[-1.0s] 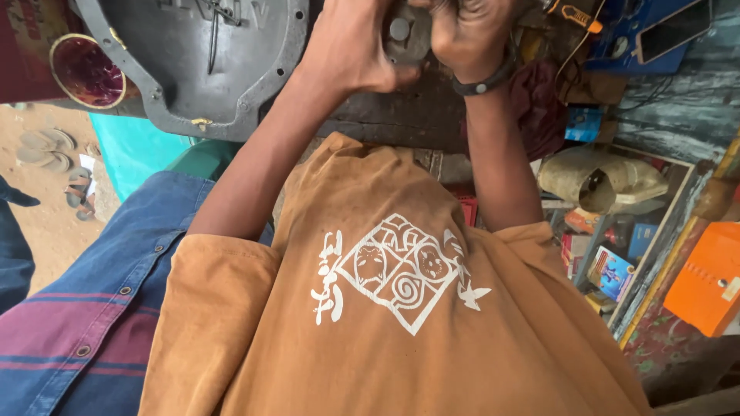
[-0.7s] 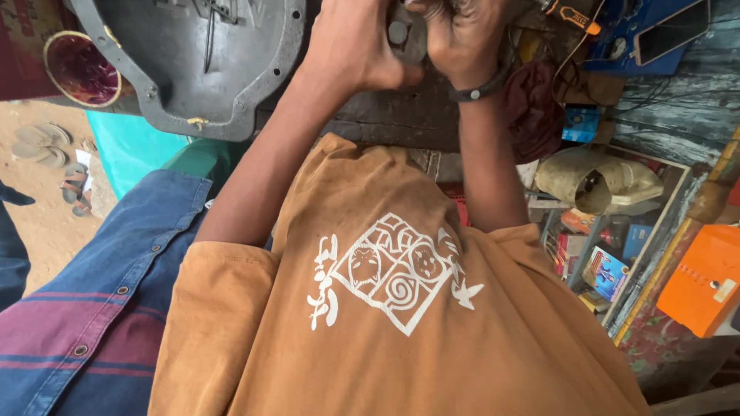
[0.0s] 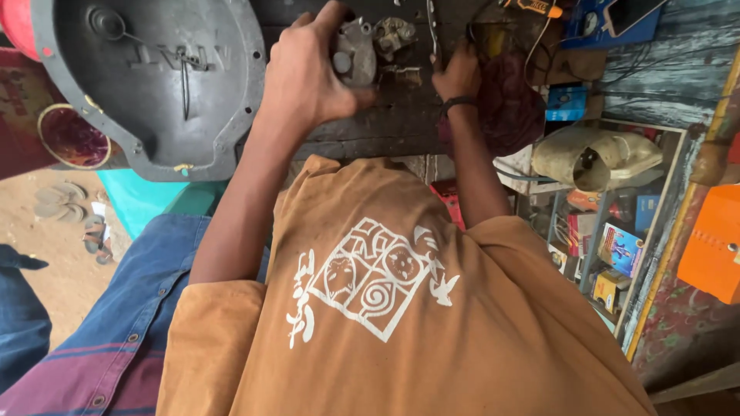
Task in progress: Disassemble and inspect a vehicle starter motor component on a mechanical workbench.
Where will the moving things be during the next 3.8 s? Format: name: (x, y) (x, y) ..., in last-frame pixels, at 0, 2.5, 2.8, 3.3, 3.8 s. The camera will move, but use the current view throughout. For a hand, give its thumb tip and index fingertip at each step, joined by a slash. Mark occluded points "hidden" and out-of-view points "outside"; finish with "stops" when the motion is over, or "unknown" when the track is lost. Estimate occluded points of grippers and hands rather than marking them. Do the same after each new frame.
left hand: (367, 93)/(349, 13) (275, 125)/(251, 104) (208, 137)/(179, 118) (185, 132)/(151, 121) (169, 114)/(130, 110)
right hand: (434, 53)/(457, 48) (277, 197)/(277, 199) (278, 208)/(278, 202) (304, 166)/(304, 159) (319, 149)/(319, 141)

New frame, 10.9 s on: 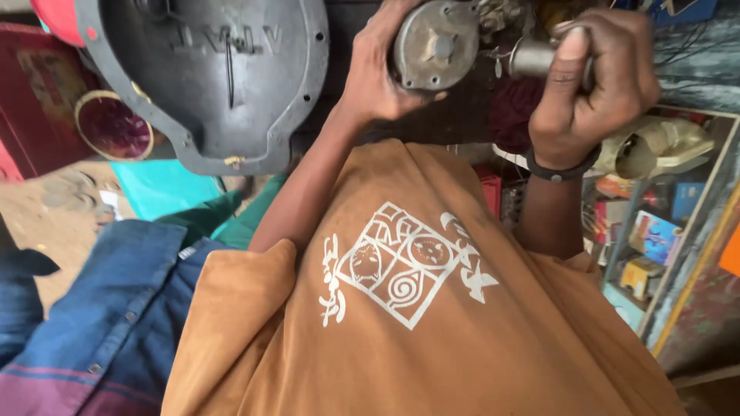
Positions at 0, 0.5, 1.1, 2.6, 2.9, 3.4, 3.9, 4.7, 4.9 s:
grey metal starter motor: (438, 46) (453, 24) (468, 16) (310, 150) stops
cylindrical metal socket: (536, 59) (493, 113) (460, 119) (408, 125) stops
long thin bolt: (229, 72) (229, 72) (229, 72) (229, 72) (229, 72) (233, 98) (238, 129) (399, 169) (402, 164)
long thin bolt: (194, 27) (194, 27) (194, 27) hidden hidden hidden (167, 121) (324, 178) (381, 205)
left hand: (437, 92)/(422, 0) (421, 75)/outside (420, 59)/outside (407, 129)/(335, 84) (239, 116)/(227, 120) (222, 81)/(208, 84) (214, 116)/(209, 118) (383, 178)/(374, 170) (412, 186)/(404, 176)
right hand: (572, 32)/(568, 24) (509, 88)/(506, 88) (465, 98)/(467, 97) (515, 31)/(506, 19) (530, 3)/outside outside (493, 140)/(490, 113) (421, 178)/(408, 156) (414, 190)/(399, 161)

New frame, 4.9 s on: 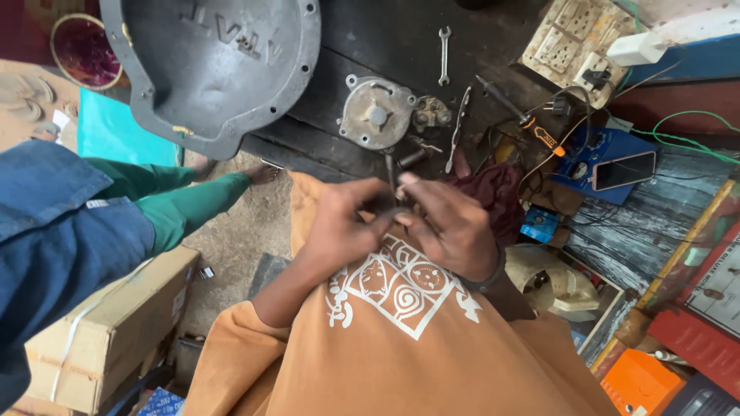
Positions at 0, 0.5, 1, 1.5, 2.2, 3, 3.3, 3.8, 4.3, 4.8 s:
long thin bolt: (393, 185) (456, 173) (468, 164) (469, 177) (465, 169) (433, 189) (430, 191) stops
long thin bolt: (376, 206) (266, 142) (310, 95) (346, 135) (342, 124) (339, 113) (349, 111) (347, 98) (349, 106) (360, 109)
left hand: (395, 208)/(393, 195) (313, 153)/(300, 138) (341, 117)/(330, 92) (337, 162)/(339, 143) (346, 145)/(343, 128) (359, 119)/(350, 98) (358, 115)/(348, 97) (349, 116)/(343, 108) (360, 121)/(348, 107) (355, 119)/(359, 107)
right hand: (403, 209)/(408, 174) (490, 158)/(503, 142) (502, 152)/(521, 136) (493, 150)/(503, 136) (469, 165)/(478, 151) (437, 170)/(445, 155) (430, 172)/(438, 157) (429, 173)/(436, 158) (429, 173)/(435, 159) (427, 179)/(433, 164)

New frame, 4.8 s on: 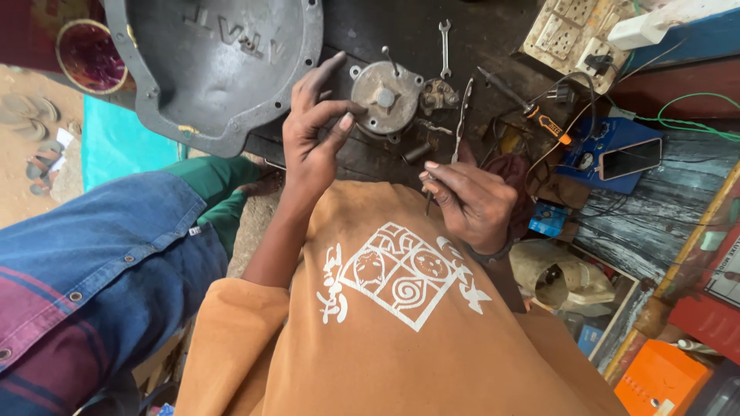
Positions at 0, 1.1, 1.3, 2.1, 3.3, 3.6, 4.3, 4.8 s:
grey metal starter motor: (385, 97) (396, 101) (398, 105) (398, 112) (400, 104) stops
long thin bolt: (429, 193) (493, 122) (462, 89) (455, 82) (431, 93) (431, 86) (430, 86) (440, 87)
left hand: (354, 122)/(357, 110) (369, 125)/(358, 111) (371, 127)/(355, 116) (372, 134)/(355, 123) (373, 127)/(365, 119) (375, 128)/(366, 118) (375, 138)/(364, 127) (376, 141)/(369, 125)
right hand: (428, 177)/(433, 162) (512, 129)/(528, 112) (491, 92)/(508, 76) (480, 61)/(485, 49) (447, 93)/(434, 84) (448, 92)/(434, 82) (452, 107)/(433, 83) (433, 112)/(448, 81)

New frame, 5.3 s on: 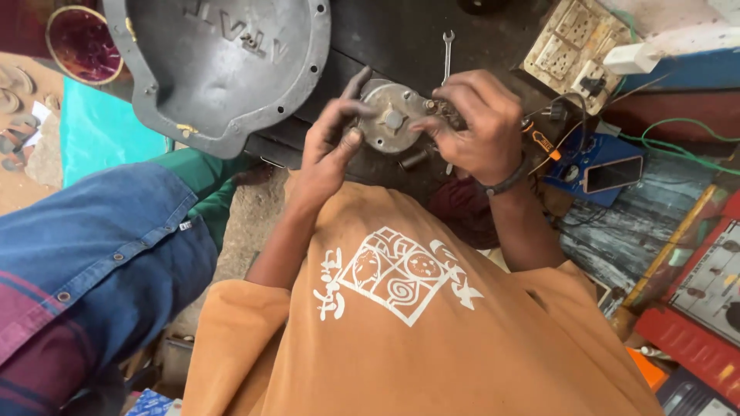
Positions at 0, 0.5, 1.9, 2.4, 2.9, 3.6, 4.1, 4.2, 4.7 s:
long thin bolt: (432, 104) (423, 102) (433, 111) (433, 111) (422, 102) (415, 108) (402, 97) stops
left hand: (364, 136)/(372, 124) (364, 135)/(363, 131) (358, 134)/(355, 128) (360, 133)/(359, 120) (365, 137)/(351, 125) (366, 153)/(339, 96) (377, 155)/(352, 105) stops
right hand: (410, 118)/(439, 96) (400, 112)/(435, 101) (485, 130)/(439, 121) (472, 130)/(436, 111) (457, 127)/(426, 105) (401, 121)/(417, 94) (409, 112)/(409, 93) (415, 102)/(414, 96) (413, 104)/(412, 95)

